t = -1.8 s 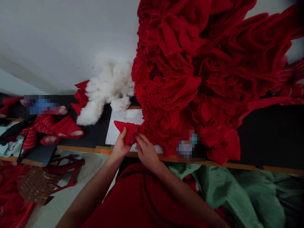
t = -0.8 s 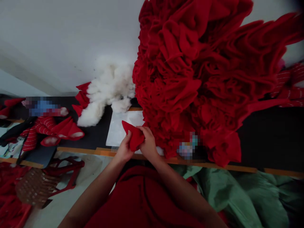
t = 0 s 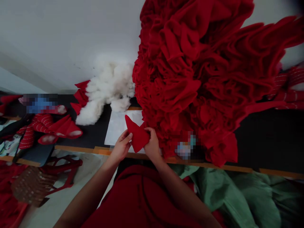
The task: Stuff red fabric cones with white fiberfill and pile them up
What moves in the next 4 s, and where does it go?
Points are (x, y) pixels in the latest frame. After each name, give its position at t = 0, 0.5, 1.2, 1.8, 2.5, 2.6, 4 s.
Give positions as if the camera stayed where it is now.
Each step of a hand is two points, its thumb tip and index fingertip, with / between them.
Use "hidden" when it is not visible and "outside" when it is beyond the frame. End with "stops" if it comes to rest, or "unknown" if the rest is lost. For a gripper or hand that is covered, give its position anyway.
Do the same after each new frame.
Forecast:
red fabric cone: (137, 135) (138, 136) (139, 137) (139, 140) (127, 136) (130, 136) (132, 138)
left hand: (134, 134)/(134, 129) (136, 135)/(133, 130) (135, 137)/(134, 137) (136, 137)/(135, 139) (122, 127)/(129, 127) (120, 127)/(129, 126) (125, 129)/(134, 129)
right hand: (142, 139)/(143, 129) (142, 140)/(143, 133) (142, 140)/(143, 134) (142, 139)/(140, 135) (142, 144)/(139, 140) (139, 147)/(135, 140) (133, 148)/(128, 135)

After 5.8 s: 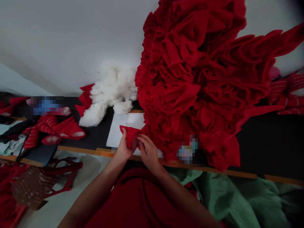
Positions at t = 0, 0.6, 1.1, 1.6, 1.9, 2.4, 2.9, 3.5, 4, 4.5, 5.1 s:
red fabric cone: (131, 135) (133, 137) (134, 135) (137, 135) (137, 135) (135, 134) (128, 134) (131, 137) stops
left hand: (126, 128)/(134, 129) (125, 127)/(134, 130) (133, 138)/(128, 133) (135, 139)/(133, 133) (132, 137)/(132, 134) (134, 143)/(132, 135) (124, 128)/(128, 127) (125, 131)/(127, 125) (126, 129)/(131, 128) (123, 128)/(130, 128) (123, 127)/(131, 126)
right hand: (142, 143)/(135, 137) (138, 142)/(142, 131) (139, 138)/(141, 132) (144, 138)/(142, 134) (144, 140)/(143, 135) (142, 139)/(140, 132) (143, 142)/(142, 139) (133, 148)/(126, 138) (135, 150)/(127, 140) (135, 143)/(133, 135) (137, 143)/(131, 136)

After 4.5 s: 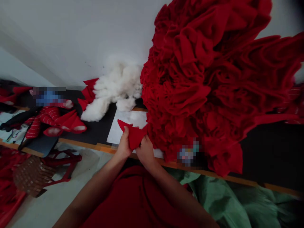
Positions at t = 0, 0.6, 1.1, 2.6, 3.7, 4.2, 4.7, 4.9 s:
red fabric cone: (133, 135) (134, 134) (134, 134) (132, 135) (129, 136) (122, 138) (105, 143) (106, 137)
left hand: (126, 125)/(132, 126) (126, 125)/(133, 124) (125, 124)/(134, 122) (125, 125)/(134, 126) (122, 127)/(131, 129) (113, 129)/(121, 130) (98, 133)/(106, 131) (101, 127)/(109, 127)
right hand: (137, 142)/(135, 133) (138, 142)/(133, 134) (136, 146)/(131, 136) (136, 148)/(130, 140) (134, 146)/(129, 142) (140, 140)/(135, 137) (128, 106)/(125, 104) (127, 108)/(127, 109)

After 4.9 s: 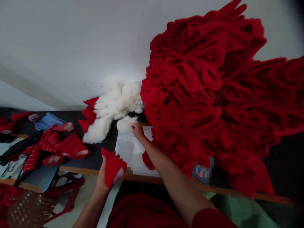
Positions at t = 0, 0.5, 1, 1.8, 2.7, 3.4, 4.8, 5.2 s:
red fabric cone: (114, 167) (131, 153) (126, 158) hidden (127, 128) (139, 142) (140, 153) (136, 158)
small clump of white fiberfill: (126, 124) (135, 138) (123, 141) (133, 138) (140, 125) stops
left hand: (107, 155)/(115, 153) (127, 142)/(134, 140) (122, 148)/(130, 146) unknown
right hand: (131, 126)/(131, 126) (142, 141)/(141, 131) (135, 145)/(129, 139) (138, 144)/(136, 141) (150, 138)/(147, 131) (142, 154)/(135, 145) (142, 171)/(138, 159) (151, 172)/(147, 162)

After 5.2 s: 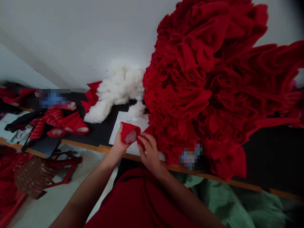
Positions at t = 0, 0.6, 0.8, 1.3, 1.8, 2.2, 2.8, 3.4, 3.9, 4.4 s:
red fabric cone: (130, 133) (137, 130) (137, 130) (137, 130) (132, 128) (132, 128) (134, 131) (134, 130) (126, 131) (116, 128)
left hand: (123, 123)/(131, 125) (136, 138)/(132, 128) (131, 136)/(131, 130) (124, 126)/(133, 125) (126, 123)/(133, 122) (128, 124)/(136, 123) (130, 124)/(137, 126) (131, 126)/(138, 127) (120, 124)/(126, 123) (110, 121)/(117, 121)
right hand: (140, 144)/(138, 136) (147, 136)/(143, 130) (144, 137)/(142, 129) (143, 132)/(144, 128) (137, 140)/(130, 134) (136, 141)/(129, 134) (139, 138)/(136, 133) (141, 139)/(136, 132) (144, 135)/(141, 130) (134, 113)/(130, 114)

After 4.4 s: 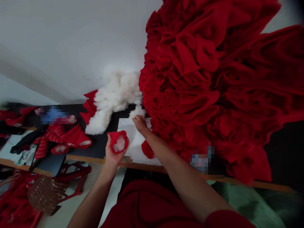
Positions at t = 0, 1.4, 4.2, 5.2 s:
red fabric cone: (118, 142) (135, 140) stops
small clump of white fiberfill: (137, 113) (141, 122) stops
left hand: (110, 135)/(117, 134) (131, 135)/(139, 134) stops
right hand: (135, 121)/(131, 121) (137, 147)/(136, 139) unknown

